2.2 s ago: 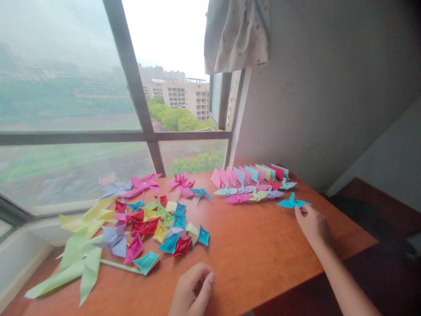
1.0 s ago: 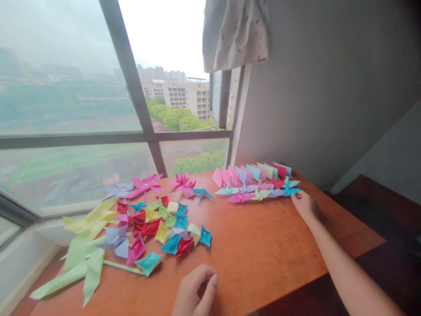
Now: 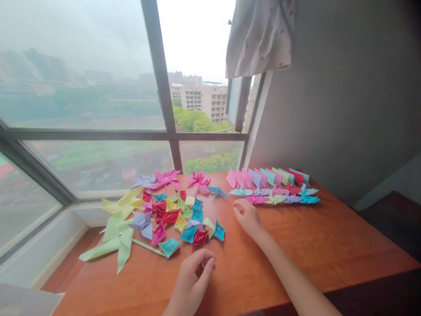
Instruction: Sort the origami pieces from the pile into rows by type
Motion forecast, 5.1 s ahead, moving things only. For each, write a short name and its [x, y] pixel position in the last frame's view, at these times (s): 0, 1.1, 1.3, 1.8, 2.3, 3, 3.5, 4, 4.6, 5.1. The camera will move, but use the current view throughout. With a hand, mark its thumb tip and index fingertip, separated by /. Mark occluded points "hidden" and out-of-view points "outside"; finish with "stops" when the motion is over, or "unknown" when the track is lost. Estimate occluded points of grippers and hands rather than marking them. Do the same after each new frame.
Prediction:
blue paper crane: [218, 191] [211, 233] [216, 236] [226, 255] [230, 259] [226, 244] [238, 235] [251, 209] stops
left hand: [217, 261]/[216, 270] [214, 243]/[216, 240] [210, 250]/[210, 237] [221, 259]/[219, 263] [226, 266]/[224, 276] [225, 253]/[222, 266] [223, 250]/[221, 266] [226, 261]/[223, 275] stops
right hand: [236, 208]/[232, 206] [219, 259]/[213, 247] [226, 257]/[224, 258] [235, 255]/[236, 251] [245, 242]/[244, 239] [235, 257]/[232, 258] [245, 242]/[246, 250] [255, 215]/[256, 219] [255, 213]/[256, 217] [247, 221]/[249, 228]

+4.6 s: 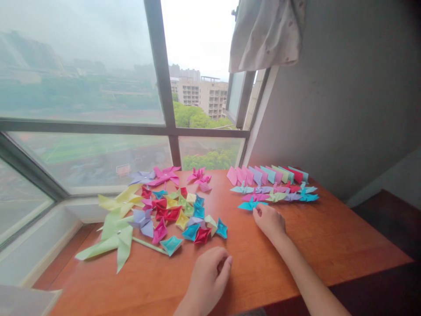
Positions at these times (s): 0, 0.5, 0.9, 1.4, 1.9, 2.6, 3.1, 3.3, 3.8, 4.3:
pink paper crane: [203, 178] [203, 178] [203, 178] [203, 177] [228, 185] [242, 253] [242, 260] [238, 253] [234, 243] [279, 213]
left hand: [230, 260]/[228, 274] [230, 259]/[230, 271] [202, 194]/[203, 195] [204, 175]/[202, 172] [221, 194]/[220, 193] [222, 246]/[225, 246] [234, 262]/[234, 273] [228, 255]/[227, 269] [230, 253]/[230, 265] [233, 259]/[233, 275]
right hand: [256, 210]/[257, 214] [249, 219]/[251, 225] [243, 224]/[245, 231] [242, 224]/[244, 230] [244, 219]/[242, 223] [248, 248]/[244, 249] [251, 249]/[247, 247] [257, 236]/[253, 236] [241, 252]/[238, 254] [285, 221]/[285, 222]

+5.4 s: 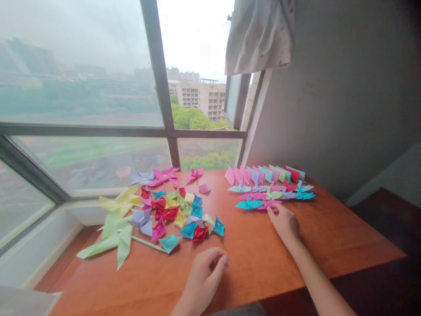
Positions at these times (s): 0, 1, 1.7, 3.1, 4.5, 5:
lavender paper crane: [142, 220] [142, 220] [144, 218] [238, 255] [253, 233] [291, 211]
left hand: [227, 257]/[228, 270] [225, 254]/[227, 267] [149, 209]/[148, 205] [224, 256]/[226, 244] [230, 264]/[229, 276] [228, 264]/[229, 276]
right hand: [269, 209]/[269, 210] [258, 221]/[259, 227] [255, 225]/[256, 230] [245, 250]/[244, 246] [262, 240]/[262, 242] [298, 214]/[300, 218]

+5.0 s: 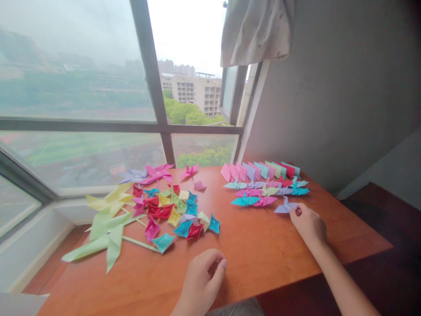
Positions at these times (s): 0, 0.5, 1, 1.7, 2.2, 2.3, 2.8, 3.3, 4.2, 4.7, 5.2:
lavender paper crane: [286, 207] [281, 201] stops
left hand: [223, 263]/[224, 274] [223, 263]/[225, 273] [223, 263]/[225, 273] [223, 257]/[225, 266] [213, 247]/[214, 256] [213, 255]/[213, 265] [216, 259]/[216, 270] [215, 258]/[216, 269] [187, 172]/[186, 173] [186, 170]/[182, 169] [188, 167]/[185, 166]
right hand: [293, 210]/[295, 213] [286, 204]/[285, 203] [284, 202]/[283, 203] [266, 208]/[265, 206] [275, 205]/[280, 204] [283, 203]/[289, 200] [283, 204]/[284, 203] [283, 204]/[283, 203] [255, 207]/[254, 209] [285, 200]/[295, 195] [286, 202]/[292, 197]

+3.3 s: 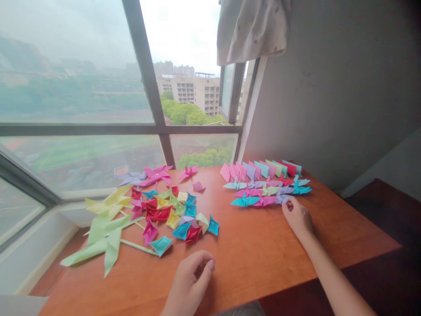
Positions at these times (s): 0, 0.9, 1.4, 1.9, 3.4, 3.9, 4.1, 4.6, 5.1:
magenta paper crane: [189, 172] [189, 172] [188, 173] [189, 173] [224, 256] [211, 243] [214, 246] [218, 253] [293, 211]
left hand: [214, 262]/[214, 273] [185, 174]/[184, 174] [185, 172]/[181, 170] [186, 168]/[184, 167] [216, 265]/[215, 275] [205, 252]/[207, 261] [207, 254]/[208, 263] [217, 265]/[209, 280] [216, 264]/[207, 283]
right hand: [284, 204]/[284, 203] [254, 208]/[254, 210] [286, 200]/[296, 194] [287, 201]/[294, 197] [231, 250]/[230, 245] [247, 235]/[245, 233] [232, 254]/[232, 251] [226, 258]/[225, 262] [297, 219]/[297, 219]

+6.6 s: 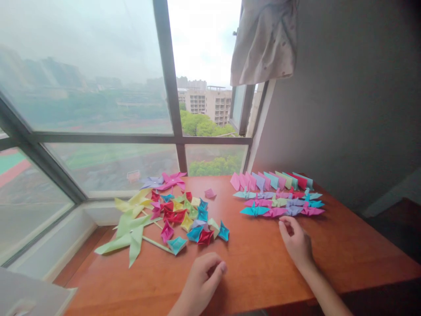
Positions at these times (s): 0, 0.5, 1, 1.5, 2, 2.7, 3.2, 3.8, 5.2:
light blue paper boat: [177, 245] [177, 245] [178, 244] [181, 245] [202, 260] [248, 243] [261, 227] stops
red paper boat: [206, 237] [206, 237] [206, 237] [206, 237] [206, 237] [206, 237] [206, 237] [206, 237] [259, 241]
left hand: [226, 263]/[222, 280] [205, 251]/[208, 250] [174, 246]/[176, 239] [177, 251]/[179, 245] [193, 264]/[199, 260] [206, 263]/[211, 259] [209, 266]/[215, 266] [200, 253]/[204, 250] [207, 265]/[212, 262]
right hand: [281, 223]/[281, 222] [244, 240]/[241, 241] [244, 242]/[240, 242] [244, 242]/[239, 241] [244, 242]/[240, 241] [256, 253]/[253, 255] [266, 236]/[263, 236] [269, 240]/[263, 235] [271, 254]/[269, 255]

